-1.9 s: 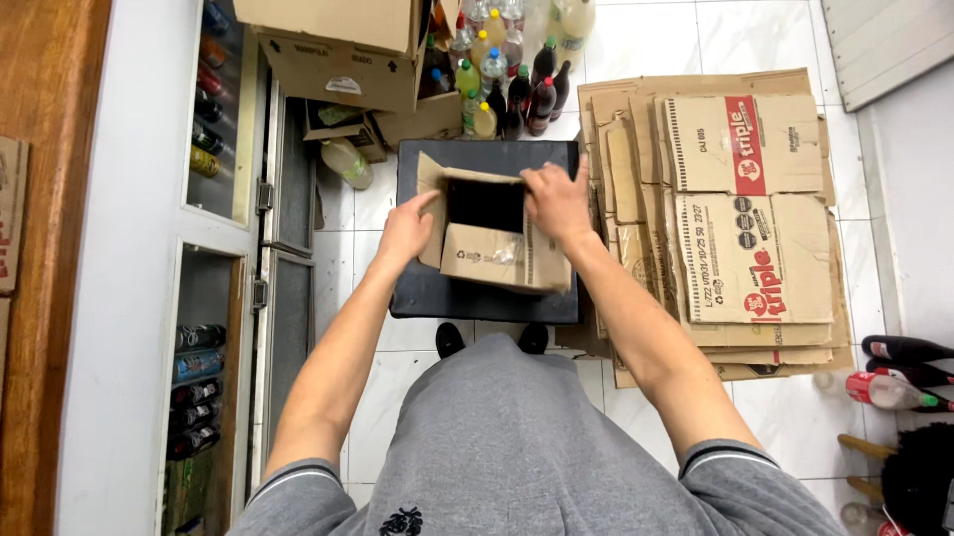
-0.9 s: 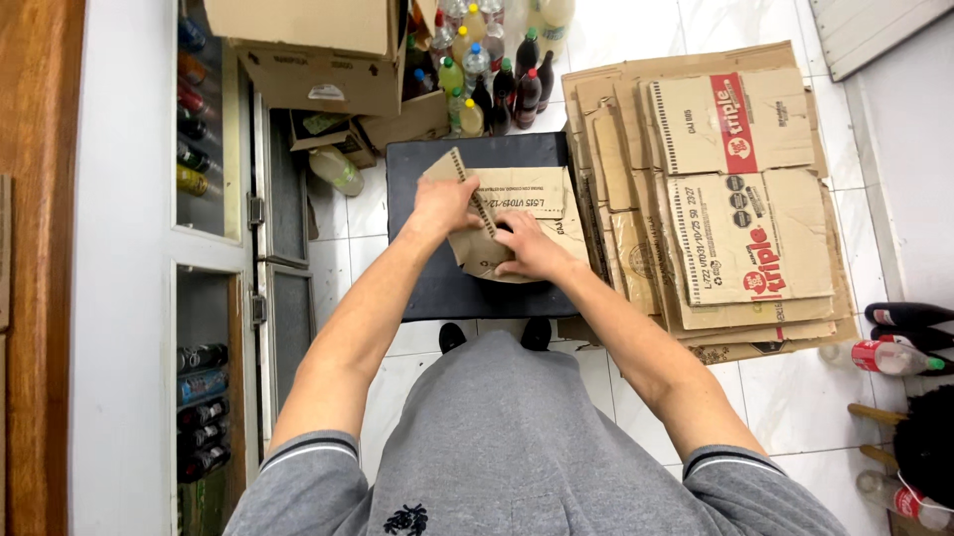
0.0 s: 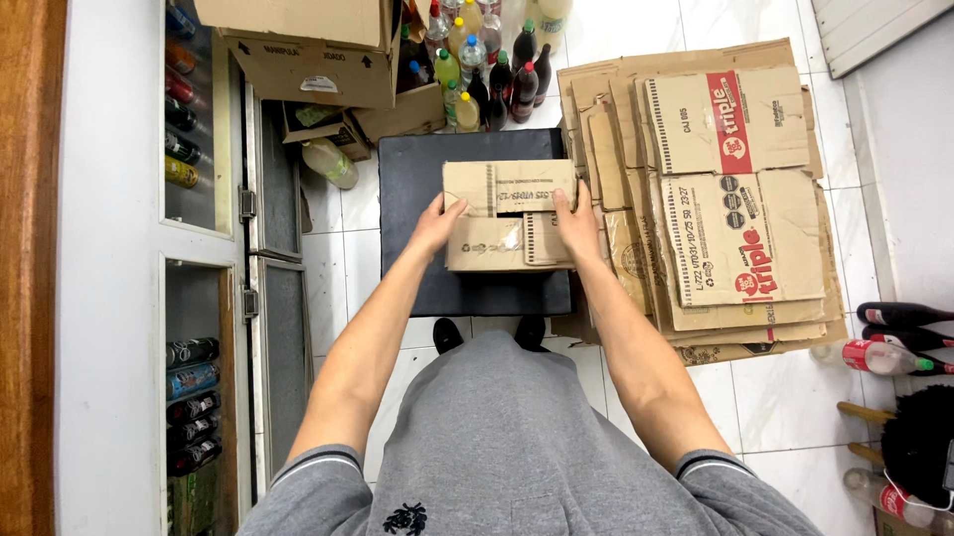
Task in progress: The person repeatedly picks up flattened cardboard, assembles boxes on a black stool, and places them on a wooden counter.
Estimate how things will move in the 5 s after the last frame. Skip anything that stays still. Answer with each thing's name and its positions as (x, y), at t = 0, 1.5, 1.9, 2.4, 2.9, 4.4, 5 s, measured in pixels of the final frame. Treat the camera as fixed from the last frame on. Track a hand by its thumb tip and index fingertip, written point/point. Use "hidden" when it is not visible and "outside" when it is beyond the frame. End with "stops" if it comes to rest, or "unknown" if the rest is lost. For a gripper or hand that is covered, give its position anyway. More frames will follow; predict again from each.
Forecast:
brown cardboard box with red Triple logo: (508, 214) (489, 205) (479, 208) (485, 213) (498, 215) (501, 223) (419, 192)
left hand: (472, 198)/(452, 190) (455, 228)/(458, 156) (450, 220)/(443, 161) (417, 216)/(403, 179) (422, 245)/(436, 214) (465, 245)/(435, 228) (398, 255)/(366, 250)
right hand: (551, 190)/(582, 180) (578, 226)/(574, 226) (511, 235)/(511, 221) (498, 196)/(483, 162) (481, 269)/(471, 219) (528, 239)/(559, 203) (456, 216)/(471, 184)

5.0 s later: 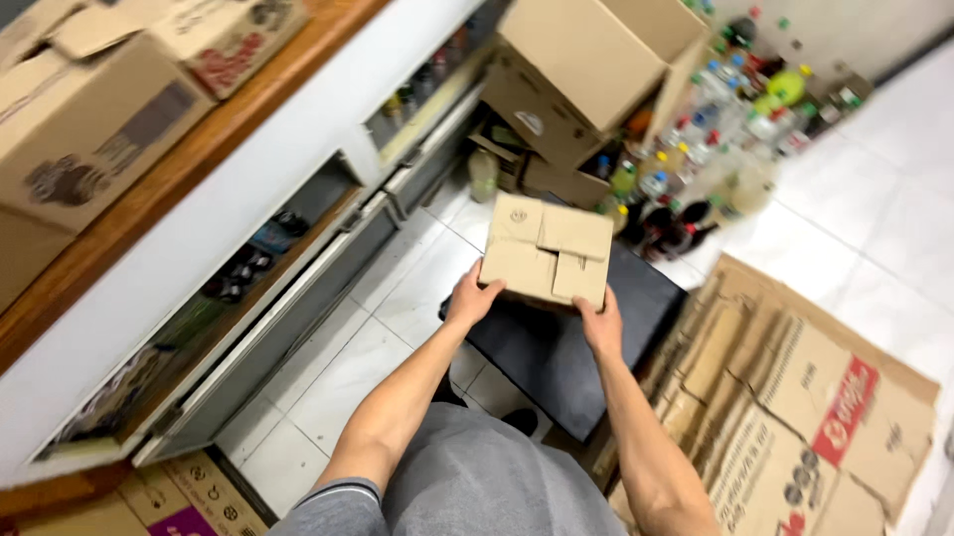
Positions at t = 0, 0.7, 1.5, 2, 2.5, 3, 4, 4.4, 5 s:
brown cardboard box with red Triple logo: (547, 253) outside outside (230, 0) (230, 0) hidden hidden hidden hidden
brown cardboard box with red Triple logo: (812, 447) (812, 447) (812, 447) (812, 447) (812, 447) (812, 447) (815, 447) (759, 380) (580, 295)
left hand: (507, 287)/(483, 263) (228, 39)/(152, 2) (206, 30)/(146, 7) (262, 60)/(216, 29) (552, 271)/(554, 257) (716, 450)/(707, 410) (742, 451)/(746, 401) (636, 365)/(634, 325) (561, 297)/(589, 258)
right hand: (573, 297)/(600, 282) outside outside (326, 1)/outside (602, 270)/(600, 279) (808, 482)/(819, 485) (851, 521)/outside (822, 441)/(840, 412) (598, 306)/(611, 303)

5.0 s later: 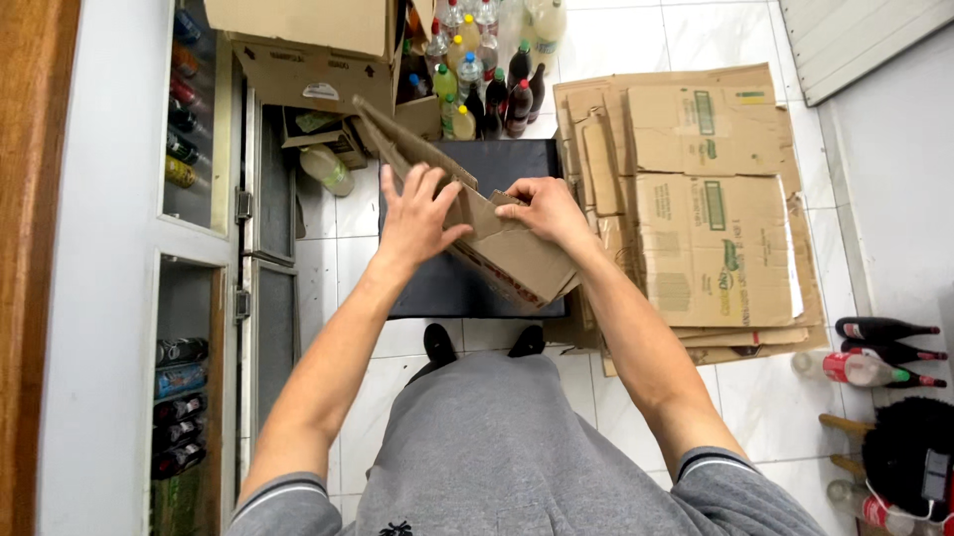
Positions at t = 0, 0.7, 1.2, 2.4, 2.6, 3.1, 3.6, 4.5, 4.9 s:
brown cardboard box with red Triple logo: (474, 216) (470, 216) (458, 208) (476, 217) (478, 217) (483, 212) (488, 210) (493, 195) (485, 208)
left hand: (462, 230)/(456, 181) (435, 240)/(441, 176) (436, 215)/(434, 170) (425, 223)/(416, 209) (448, 220)/(436, 197) (454, 231)/(453, 201) (433, 179)/(421, 178) (451, 261)/(470, 221) (459, 236)/(450, 218)
right hand: (493, 214)/(502, 204) (541, 196)/(549, 181) (507, 241)/(495, 222) (476, 269)/(461, 236) (473, 268)/(462, 244) (470, 252)/(481, 211) (544, 185)/(552, 182) (548, 225)/(557, 224) (563, 232)/(566, 226)

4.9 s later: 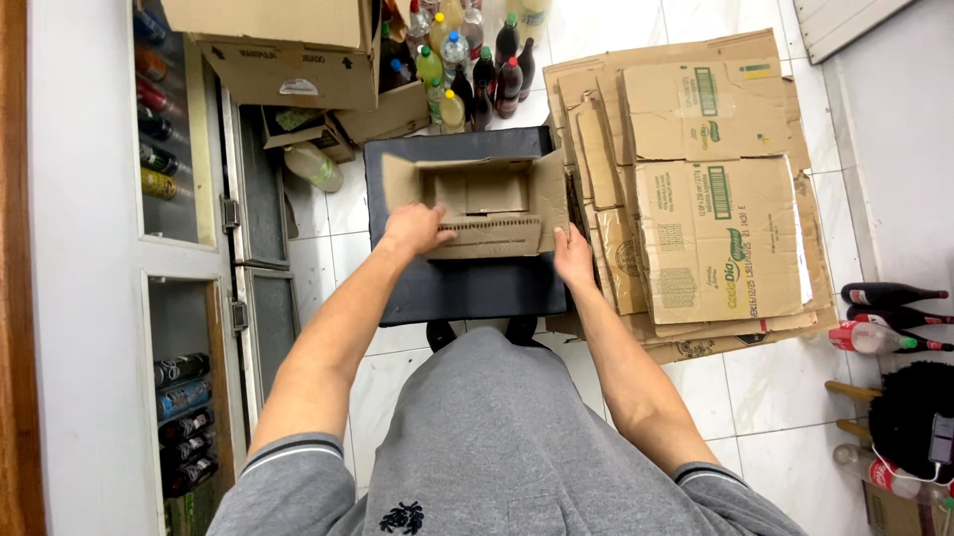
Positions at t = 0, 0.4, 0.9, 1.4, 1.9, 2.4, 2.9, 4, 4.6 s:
brown cardboard box with red Triple logo: (480, 205) (472, 203) (472, 217) (465, 220) (478, 225) (483, 222) (490, 222) (188, 157) outside
left hand: (455, 238)/(444, 219) (438, 242)/(445, 169) (429, 240)/(423, 192) (404, 252)/(399, 215) (413, 260)/(421, 231) (465, 233)/(459, 220) (468, 262)/(465, 233) (188, 256)/(148, 263) outside
right hand: (562, 227)/(565, 218) (539, 237)/(551, 222) (507, 248)/(508, 235) (486, 203)/(466, 171) (483, 260)/(460, 229) (489, 275)/(471, 259) (495, 265)/(529, 209) (293, 139)/(301, 101) outside

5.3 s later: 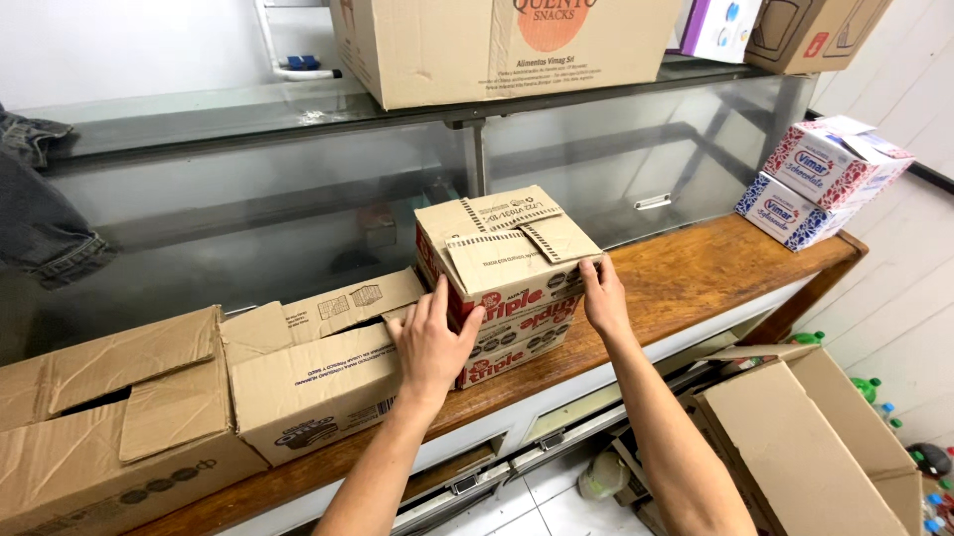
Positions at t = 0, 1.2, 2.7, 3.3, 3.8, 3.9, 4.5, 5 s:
left hand: (484, 308)/(446, 278) outside outside outside outside outside outside outside
right hand: (580, 258)/(583, 256) outside outside outside outside outside outside outside

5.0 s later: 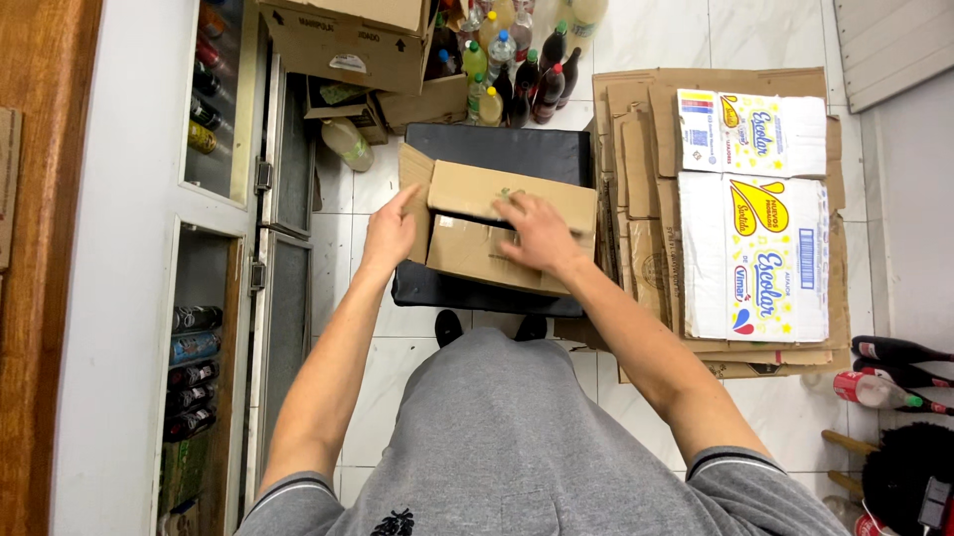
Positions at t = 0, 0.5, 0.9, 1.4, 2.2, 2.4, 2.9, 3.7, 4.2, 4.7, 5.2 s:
brown cardboard box with green print: (502, 223) (501, 225) (500, 229) (507, 224) (511, 185) (502, 205) (500, 211) (488, 212) (499, 215) (505, 219) (517, 217)
left hand: (407, 217)/(414, 177) (426, 234)/(428, 210) (465, 222)/(468, 201) (466, 241)/(475, 207) (428, 209)/(425, 198) (430, 227)/(426, 212) (462, 224)/(469, 177) (419, 211)/(413, 165) (414, 211)/(419, 188) (447, 233)/(444, 212) (465, 212)/(457, 195)
right hand: (504, 239)/(494, 198) (487, 285)/(477, 246) (487, 294)/(486, 260) (493, 257)/(514, 213) (598, 198)/(593, 206) (582, 218)/(586, 229) (597, 230)/(594, 217) (529, 227)/(532, 221) (497, 246)/(480, 209) (510, 271)/(493, 237) (507, 279)/(498, 256)

